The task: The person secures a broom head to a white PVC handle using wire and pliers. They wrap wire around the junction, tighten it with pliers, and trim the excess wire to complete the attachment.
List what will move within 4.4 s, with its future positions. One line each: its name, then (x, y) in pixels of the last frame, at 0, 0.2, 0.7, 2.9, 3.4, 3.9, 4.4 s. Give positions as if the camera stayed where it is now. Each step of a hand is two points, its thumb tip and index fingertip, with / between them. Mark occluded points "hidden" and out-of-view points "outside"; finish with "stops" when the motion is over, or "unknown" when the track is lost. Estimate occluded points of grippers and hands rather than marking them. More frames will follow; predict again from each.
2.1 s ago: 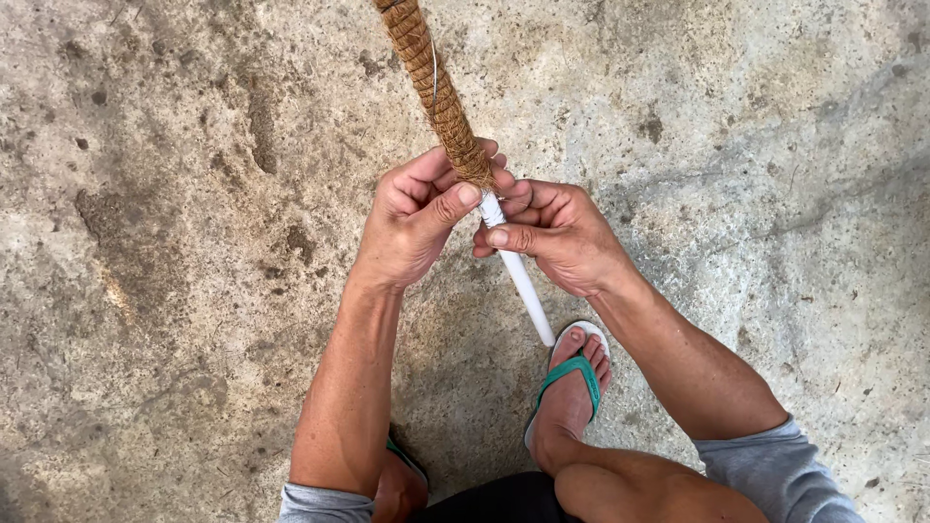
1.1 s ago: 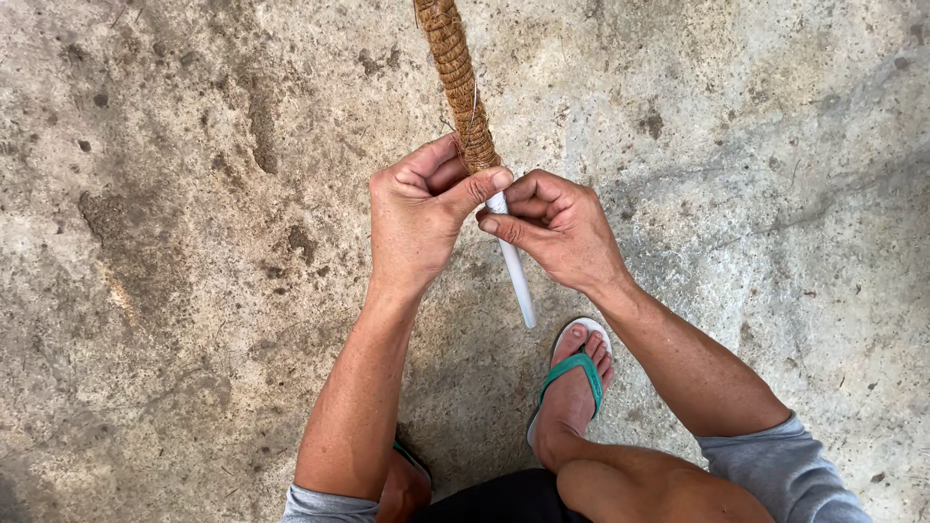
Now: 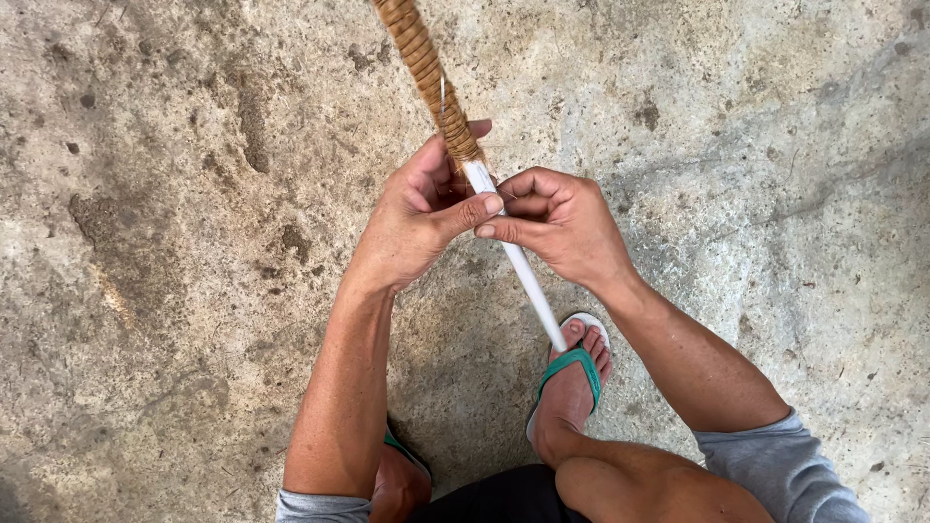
white PVC pole wrapped in brown coir: (471, 161) (469, 161) (508, 157) (877, 317) (915, 283) (871, 213) (759, 120)
orange-handled pliers: hidden hidden hidden hidden hidden outside (747, 290)
left hand: (499, 202)/(485, 126) (496, 198)/(482, 129) (534, 186)/(514, 143) (865, 343)/(877, 320) (908, 314)/(917, 287) (874, 231)/(870, 215) (785, 142)/(760, 127)
right hand: (490, 226)/(495, 205) (491, 220)/(504, 189) (538, 209)/(569, 146) outside unknown

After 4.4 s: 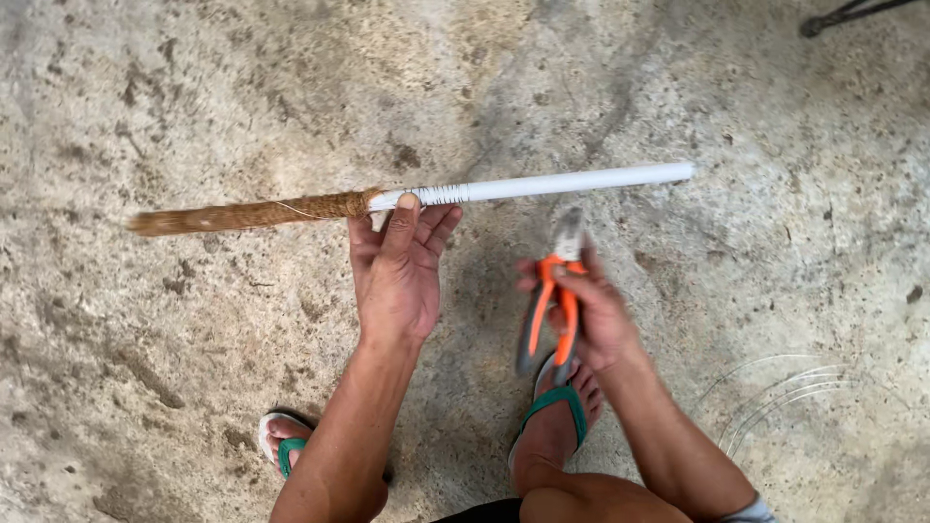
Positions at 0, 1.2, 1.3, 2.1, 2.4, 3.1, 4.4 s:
white PVC pole wrapped in brown coir: (372, 200) (368, 284) (374, 281) (378, 261) (347, 250) (382, 244) (496, 336)
orange-handled pliers: (559, 276) (467, 293) (473, 292) (494, 300) (524, 272) (568, 250) (540, 247)
left hand: (406, 202)/(391, 194) (402, 268)/(361, 270) (413, 273)/(365, 274) (414, 260)/(373, 246) (383, 256)/(359, 235) (420, 255)/(383, 228) (489, 312)/(489, 304)
right hand: (561, 270)/(571, 229) (449, 322)/(447, 297) (450, 322)/(453, 302) (476, 326)/(479, 309) (522, 283)/(510, 257) (562, 263)/(579, 246) (514, 240)/(513, 229)

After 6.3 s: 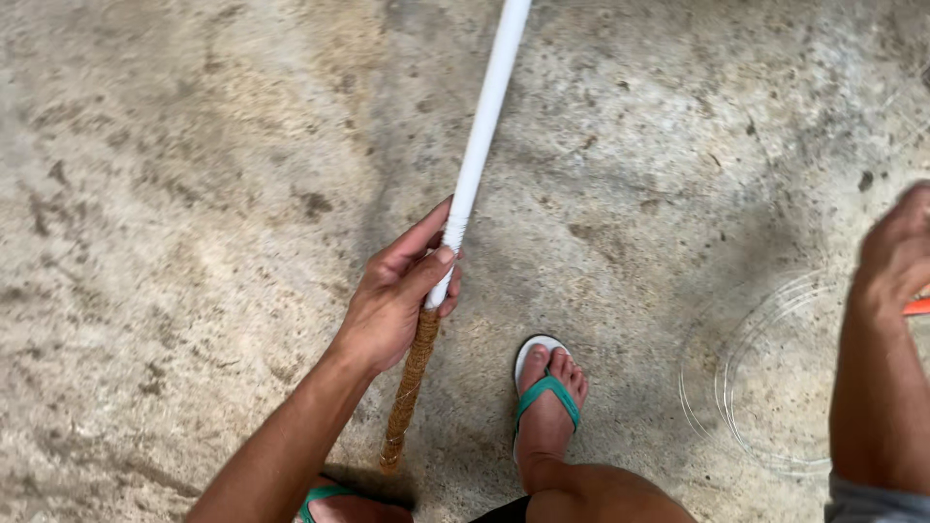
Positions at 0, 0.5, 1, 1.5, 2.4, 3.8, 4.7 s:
white PVC pole wrapped in brown coir: (432, 308) (233, 457) (86, 522) (121, 508) outside outside outside
orange-handled pliers: (915, 307) (875, 337) (875, 337) (875, 337) hidden hidden hidden
left hand: (452, 254)/(455, 204) (236, 396)/(262, 310) (72, 458)/(48, 385) (81, 441)/(119, 412) (130, 513)/(145, 504) outside (2, 517)/(18, 494)
right hand: (917, 158)/(923, 158) (265, 378)/(251, 360) (49, 452)/outside (114, 433)/(74, 453) (185, 502)/(163, 503) outside (26, 501)/(17, 499)

